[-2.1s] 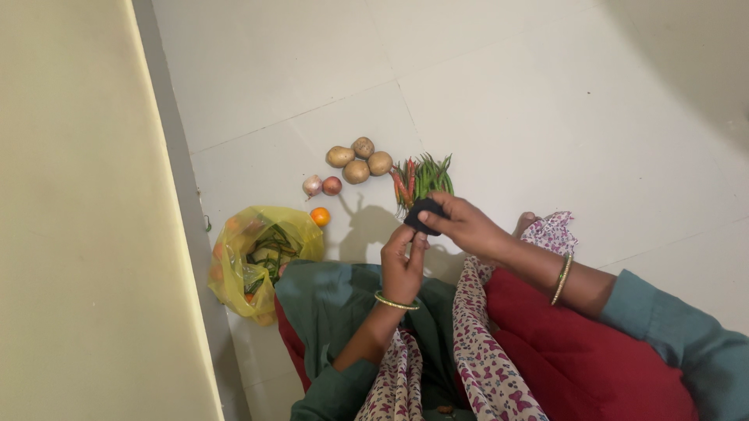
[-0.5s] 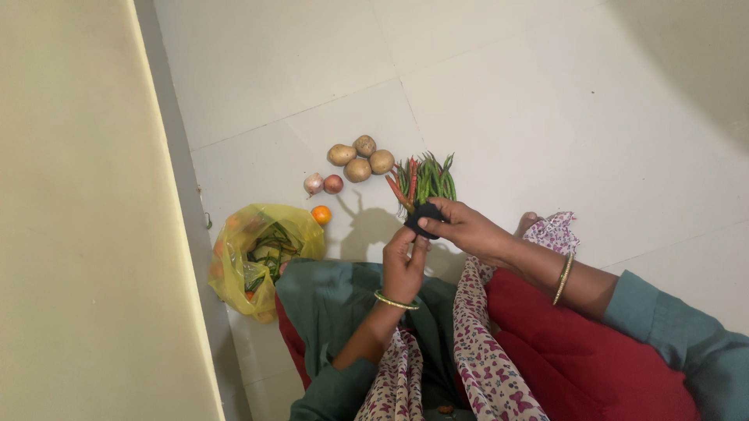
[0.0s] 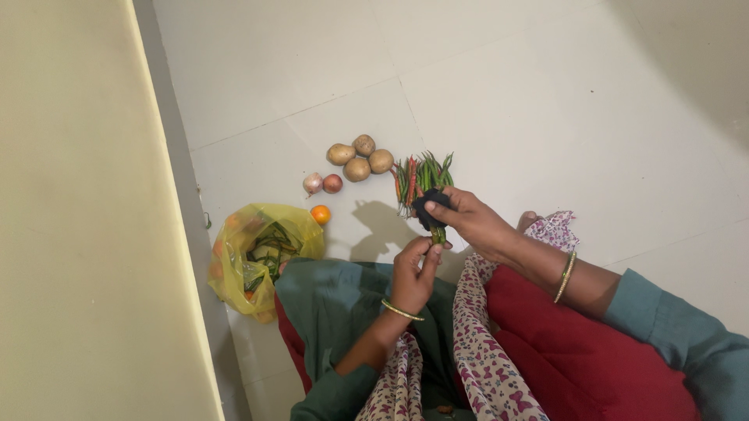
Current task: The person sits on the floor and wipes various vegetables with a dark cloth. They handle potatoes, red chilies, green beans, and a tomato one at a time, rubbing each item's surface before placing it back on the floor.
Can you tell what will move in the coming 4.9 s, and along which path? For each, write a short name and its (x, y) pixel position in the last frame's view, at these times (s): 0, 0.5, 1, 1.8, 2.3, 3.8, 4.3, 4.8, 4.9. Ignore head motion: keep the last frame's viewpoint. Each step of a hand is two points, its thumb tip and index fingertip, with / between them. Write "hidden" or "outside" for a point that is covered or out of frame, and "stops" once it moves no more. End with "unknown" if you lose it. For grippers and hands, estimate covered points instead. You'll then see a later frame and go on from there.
dark cloth: (431, 207) (427, 221) (469, 167) (486, 162) (480, 167) (478, 172) (470, 178) stops
small bunch of red and green chilies: (437, 232) (413, 203) (445, 239) (398, 184) (397, 179) hidden hidden hidden hidden
yellow plastic bag of vegetables: (263, 257) (263, 257) (263, 257) (263, 257) (263, 257) (263, 257) (266, 230) (267, 239) (262, 242)
left hand: (439, 246)/(446, 247) (433, 242)/(439, 243) (444, 268)/(451, 267) (403, 202)/(399, 205) (404, 200)/(402, 201) (407, 200)/(402, 191) (289, 230)/(285, 229) (242, 250)/(236, 241) (236, 255)/(227, 244)
right hand: (429, 204)/(421, 207) (423, 220)/(417, 226) (474, 153)/(459, 164) (494, 147)/(477, 159) (488, 153)/(469, 166) (485, 159)/(469, 168) (474, 163)/(460, 175) stops

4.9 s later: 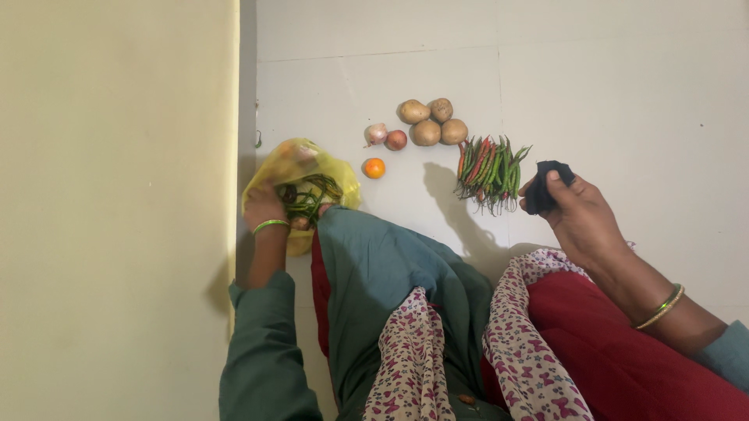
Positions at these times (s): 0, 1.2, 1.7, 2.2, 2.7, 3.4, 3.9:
dark cloth: (544, 187) (546, 186) (546, 189) (543, 194) (542, 191) (509, 193) (503, 182)
yellow plastic bag of vegetables: (302, 191) (298, 192) (294, 195) (290, 201) (297, 193) stops
red-orange tomato: hidden hidden hidden hidden (289, 179) (455, 199) (476, 194)
left hand: (270, 196)/(265, 183) (269, 202)/(257, 189) (268, 206)/(256, 190) (257, 205)/(255, 205) (292, 183)/(280, 170) (444, 203)/(450, 191) (475, 202)/(472, 178)
right hand: (554, 172)/(535, 182) (556, 172)/(535, 181) (554, 175)/(532, 185) (550, 179)/(530, 189) (550, 178)/(537, 177) (510, 195)/(508, 177) (500, 199)/(498, 177)

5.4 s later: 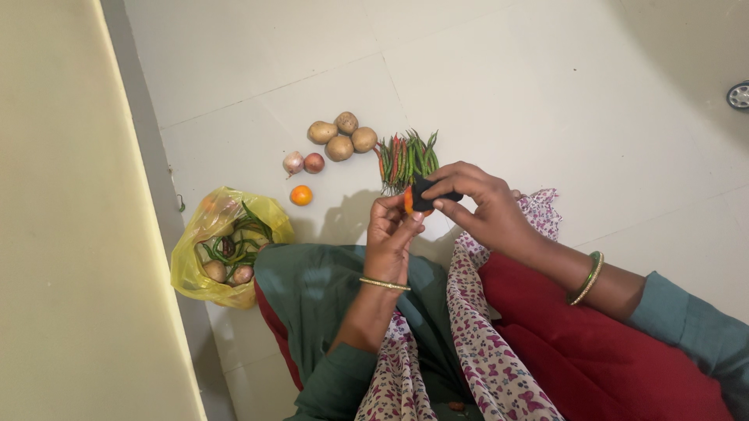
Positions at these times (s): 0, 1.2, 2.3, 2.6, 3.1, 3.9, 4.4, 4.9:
red-orange tomato: (417, 201) (413, 205) (427, 212) (431, 214) (414, 201) (436, 220) (428, 208) (413, 203)
left hand: (417, 214)/(404, 197) (427, 220)/(402, 194) (425, 221)/(407, 197) (430, 226)/(415, 199) (415, 214)/(397, 190) (440, 234)/(408, 190) (428, 226)/(409, 199) (420, 218)/(401, 190)
right hand: (437, 205)/(430, 196) (435, 210)/(431, 200) (430, 213)/(424, 202) (438, 195)/(429, 188) (438, 200)/(435, 190) (434, 201)/(430, 197) (443, 189)/(435, 191) (434, 210)/(433, 199)

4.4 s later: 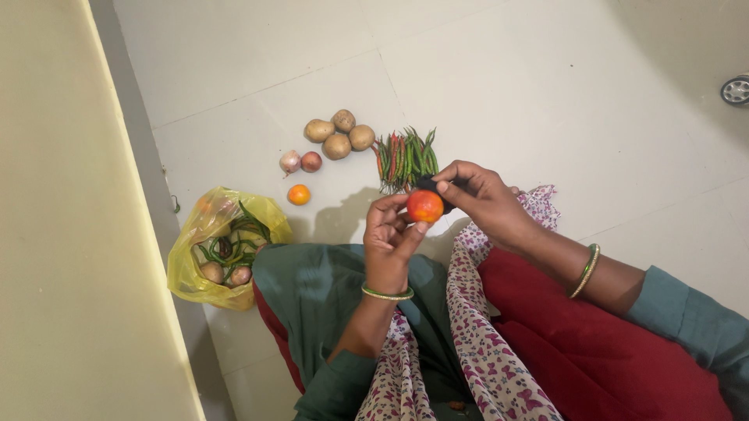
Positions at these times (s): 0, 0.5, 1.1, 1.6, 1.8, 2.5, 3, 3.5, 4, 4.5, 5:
dark cloth: (434, 188) (430, 193) (432, 187) (430, 190) (427, 197) (432, 190) (425, 198) (431, 189) (424, 201) (429, 191) (428, 192)
red-orange tomato: (425, 206) (410, 201) (424, 211) (409, 204) (407, 205) (415, 209) (414, 213) (413, 205) (414, 216) (426, 213) (409, 205)
left hand: (425, 224)/(406, 197) (417, 217)/(398, 188) (432, 226)/(414, 196) (413, 213)/(404, 196) (413, 214)/(405, 198) (417, 219)/(402, 197) (423, 222)/(406, 200) (403, 212)/(398, 194) (415, 218)/(403, 201) (425, 224)/(410, 199) (408, 216)/(396, 193)
right hand: (440, 187)/(432, 189) (431, 208)/(430, 198) (436, 194)/(430, 186) (432, 206)/(429, 192) (427, 215)/(426, 203) (432, 203)/(430, 190) (426, 211)/(423, 202) (433, 199)/(430, 190) (426, 215)/(421, 205) (434, 189)/(426, 187) (428, 202)/(425, 191)

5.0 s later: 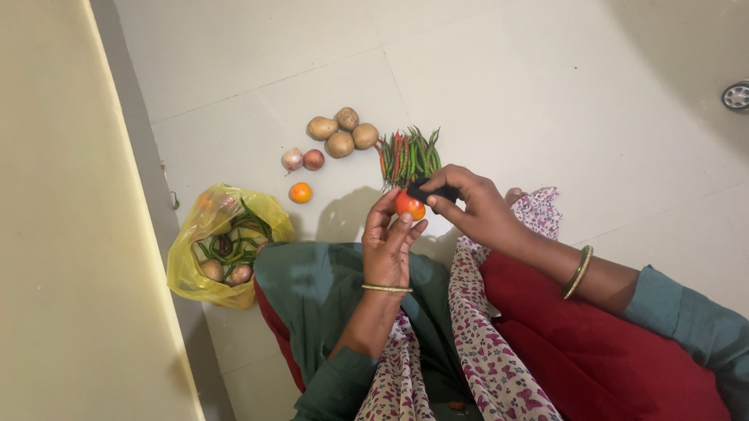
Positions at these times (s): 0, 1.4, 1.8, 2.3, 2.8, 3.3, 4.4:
red-orange tomato: (410, 205) hidden (428, 217) (410, 206) (427, 217) (414, 205) (418, 208)
left hand: (409, 216)/(396, 192) (413, 221)/(407, 199) (418, 228)/(414, 202) (402, 213)/(400, 195) (427, 226)/(417, 202) (413, 218)/(403, 193) (419, 221)/(406, 191)

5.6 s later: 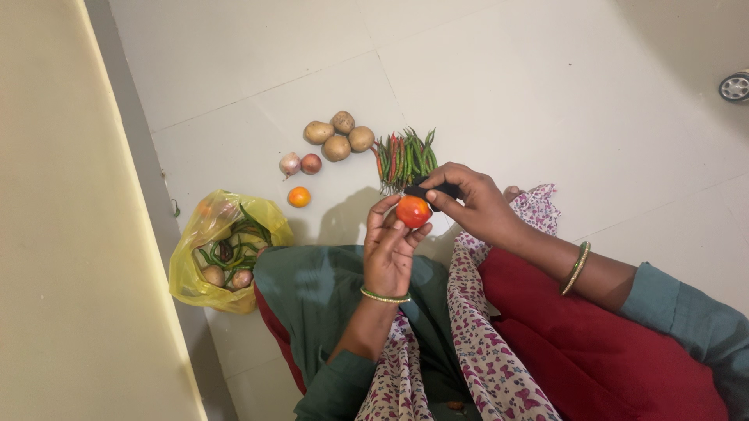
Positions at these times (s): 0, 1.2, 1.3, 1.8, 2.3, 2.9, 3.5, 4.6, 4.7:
left hand: (398, 221)/(395, 196) (420, 225)/(406, 199) (416, 223)/(401, 197) (421, 225)/(406, 198) (419, 229)/(408, 200) (412, 220)/(398, 193) (419, 225)/(410, 199) (422, 228)/(412, 202) (420, 228)/(406, 200)
right hand: (430, 197)/(424, 189) (431, 192)/(427, 187) (431, 193)/(427, 188) (422, 214)/(417, 203) (429, 196)/(424, 193) (426, 206)/(420, 194) (429, 195)/(425, 189) stops

